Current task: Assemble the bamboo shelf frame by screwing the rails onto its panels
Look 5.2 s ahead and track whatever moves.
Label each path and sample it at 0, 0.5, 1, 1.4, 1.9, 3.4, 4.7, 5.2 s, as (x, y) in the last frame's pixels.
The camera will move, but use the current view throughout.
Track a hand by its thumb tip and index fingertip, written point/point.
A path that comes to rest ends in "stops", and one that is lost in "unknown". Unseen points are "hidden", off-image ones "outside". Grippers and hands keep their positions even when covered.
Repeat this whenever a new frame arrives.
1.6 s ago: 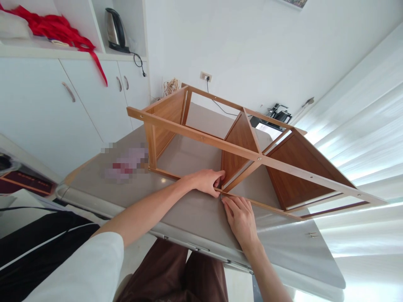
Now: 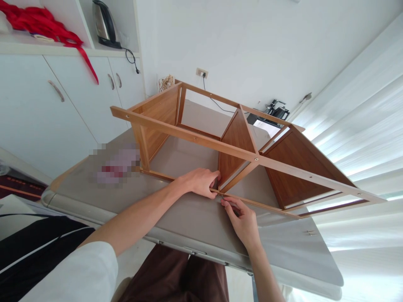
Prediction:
right hand: (227, 204)/(224, 200) (225, 201)/(221, 204) (224, 201)/(220, 204) (223, 201)/(219, 202) (222, 201)/(218, 199) (232, 209)/(227, 208) (222, 203)/(217, 204) (221, 203)/(216, 203)

